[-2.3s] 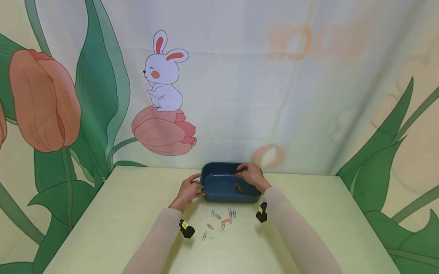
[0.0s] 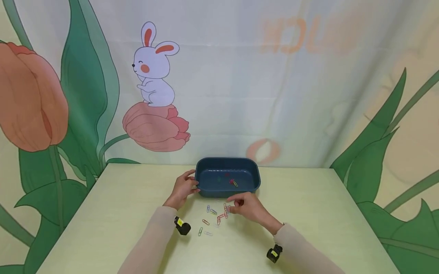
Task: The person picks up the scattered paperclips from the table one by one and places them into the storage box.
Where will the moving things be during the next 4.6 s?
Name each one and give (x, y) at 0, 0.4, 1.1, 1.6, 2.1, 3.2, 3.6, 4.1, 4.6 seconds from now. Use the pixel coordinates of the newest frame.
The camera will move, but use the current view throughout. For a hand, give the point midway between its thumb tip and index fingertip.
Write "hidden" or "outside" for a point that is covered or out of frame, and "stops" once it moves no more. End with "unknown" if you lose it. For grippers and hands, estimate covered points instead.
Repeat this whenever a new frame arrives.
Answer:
pink paperclip: (221, 215) (221, 215) (221, 215) (221, 216) (221, 217) (225, 205) (228, 191) (228, 178) (233, 168)
right hand: (222, 198) (219, 204) (218, 206) (218, 207) (219, 209) (221, 197) (225, 185) (225, 174) (229, 165)

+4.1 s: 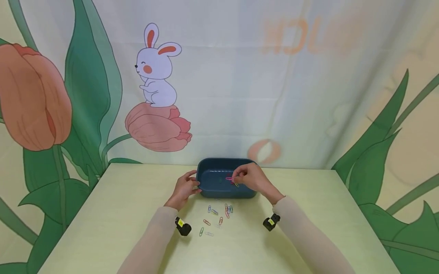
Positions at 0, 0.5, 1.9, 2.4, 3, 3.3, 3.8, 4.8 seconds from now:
pink paperclip: (229, 178) (234, 169) (215, 183) stops
right hand: (227, 175) (230, 166) (226, 163) (227, 169) (225, 181) (225, 191) (225, 202) (227, 202)

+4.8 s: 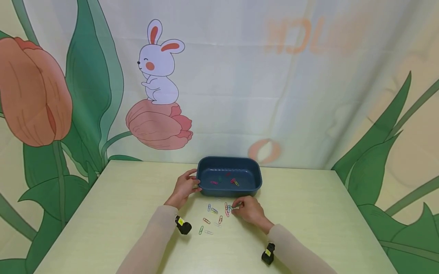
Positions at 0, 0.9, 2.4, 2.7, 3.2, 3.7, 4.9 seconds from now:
green paperclip: (233, 208) (235, 211) (237, 170) (235, 167) (233, 167) (232, 167) hidden
right hand: (226, 201) (231, 203) (233, 167) (231, 163) (229, 163) stops

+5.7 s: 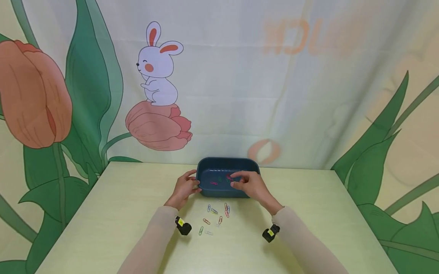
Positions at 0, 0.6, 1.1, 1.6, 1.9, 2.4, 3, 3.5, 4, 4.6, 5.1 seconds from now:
white paperclip: (235, 212) (235, 212) (235, 212) (235, 212) (235, 212) (233, 213) (235, 214) (237, 205) (240, 187) (238, 174) (234, 169)
right hand: (225, 176) (226, 189) (228, 201) (229, 204) (229, 204) (230, 205) (233, 204) (234, 197) (237, 184) (235, 172) (230, 167)

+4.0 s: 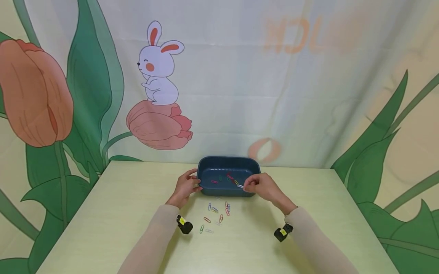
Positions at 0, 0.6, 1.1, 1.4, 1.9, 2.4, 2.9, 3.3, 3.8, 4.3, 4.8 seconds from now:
white paperclip: (240, 186) (239, 173) (235, 168) (232, 168) (230, 167) (225, 181) stops
right hand: (237, 182) (235, 171) (230, 166) (229, 166) (225, 165) (222, 166) (222, 166) (221, 169) (218, 183) (217, 202) (215, 213)

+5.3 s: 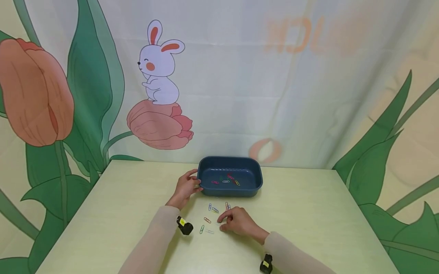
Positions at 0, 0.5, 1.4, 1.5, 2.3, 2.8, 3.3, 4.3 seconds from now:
white paperclip: (219, 225) (217, 227) (226, 222) (227, 219) (236, 186) (237, 173) (236, 167) (233, 178)
right hand: (214, 216) (216, 218) (225, 211) (225, 208) (233, 182) (234, 171) (232, 165) (231, 160)

